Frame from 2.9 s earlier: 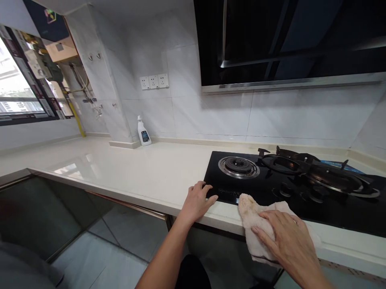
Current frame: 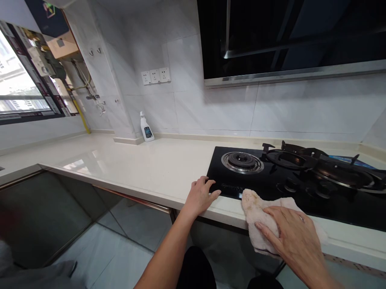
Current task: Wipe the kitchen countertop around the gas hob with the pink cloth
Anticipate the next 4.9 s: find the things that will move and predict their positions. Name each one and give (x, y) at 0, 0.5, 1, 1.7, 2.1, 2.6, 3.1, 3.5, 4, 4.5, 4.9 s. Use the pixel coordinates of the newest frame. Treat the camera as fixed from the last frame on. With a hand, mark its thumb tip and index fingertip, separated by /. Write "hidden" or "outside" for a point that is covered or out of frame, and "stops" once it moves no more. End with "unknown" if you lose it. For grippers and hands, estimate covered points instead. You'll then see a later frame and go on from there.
pink cloth with purple stripe: (277, 224) (277, 224) (276, 224) (277, 224) (277, 223) (277, 224) (277, 224) (275, 224) (244, 199) (237, 181) (262, 191)
left hand: (218, 191)/(216, 184) (218, 191)/(216, 184) (218, 192)/(216, 184) (218, 191)/(216, 184) (218, 191)/(216, 184) (218, 191)/(215, 184) (218, 191)/(216, 184) (218, 191)/(216, 184) (213, 187)/(216, 182) (211, 187)/(215, 183) (214, 186)/(213, 177)
right hand: (260, 223)/(264, 213) (261, 222)/(264, 212) (260, 223)/(264, 213) (261, 222)/(264, 213) (261, 223)/(265, 213) (260, 223)/(265, 213) (261, 223)/(265, 213) (259, 219)/(263, 210) (228, 186)/(232, 187) (229, 173)/(229, 170) (246, 185)/(247, 177)

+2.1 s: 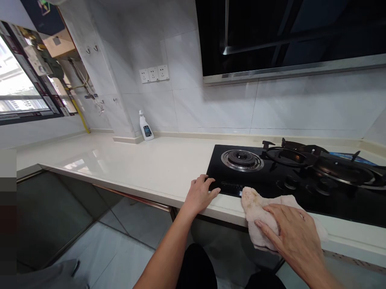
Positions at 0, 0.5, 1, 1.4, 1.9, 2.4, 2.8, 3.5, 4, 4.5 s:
pink cloth with purple stripe: (276, 221) (277, 221) (276, 221) (275, 221) (244, 196) (237, 179) (262, 189) (213, 166) (224, 191) (259, 177)
left hand: (218, 189)/(215, 182) (218, 189)/(215, 182) (218, 189)/(216, 182) (218, 190)/(216, 182) (213, 186)/(215, 180) (211, 186)/(215, 181) (213, 184)/(213, 175) (215, 185)/(210, 170) (201, 177)/(202, 171) (213, 186)/(211, 180)
right hand: (261, 220)/(264, 210) (260, 221)/(264, 210) (261, 220)/(265, 210) (258, 217)/(262, 208) (228, 184)/(232, 185) (228, 171)/(228, 169) (246, 182)/(247, 175) (200, 167)/(203, 161) (215, 192)/(210, 181) (255, 170)/(253, 168)

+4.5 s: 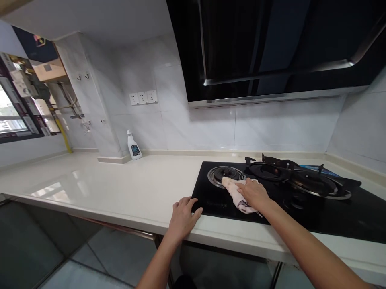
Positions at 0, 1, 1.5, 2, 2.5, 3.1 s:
pink cloth with purple stripe: (243, 194) (233, 218) (323, 237) (249, 224) (220, 224) (244, 229)
left hand: (199, 208)/(198, 200) (200, 206)/(197, 199) (200, 205)/(198, 198) (201, 205)/(198, 199) (212, 220)/(210, 204) (267, 255)/(255, 216)
right hand: (239, 188)/(238, 185) (231, 227)/(225, 215) (314, 240)/(309, 228) (234, 235)/(237, 219) (238, 218)/(231, 208) (266, 212)/(257, 206)

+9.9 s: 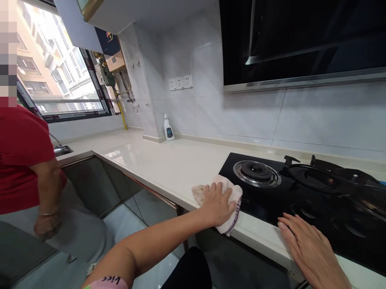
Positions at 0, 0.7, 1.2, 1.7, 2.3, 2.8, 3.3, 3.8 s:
pink cloth with purple stripe: (220, 202) (281, 201) (274, 235) (232, 210) (240, 216) (236, 213) (315, 247) hidden
left hand: (237, 203)/(233, 190) (308, 210)/(298, 195) (312, 280)/(302, 238) (240, 216)/(238, 198) (252, 231)/(249, 203) (202, 185)/(204, 182) (205, 188)/(206, 186) (206, 189)/(206, 186)

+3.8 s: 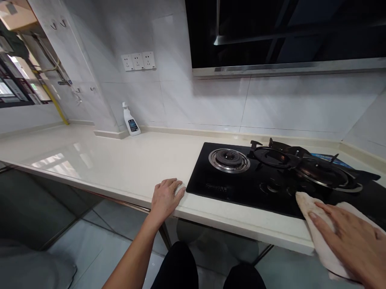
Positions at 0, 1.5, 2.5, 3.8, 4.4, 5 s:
pink cloth with purple stripe: hidden (335, 242) (238, 217) (233, 203) (248, 179) (228, 194)

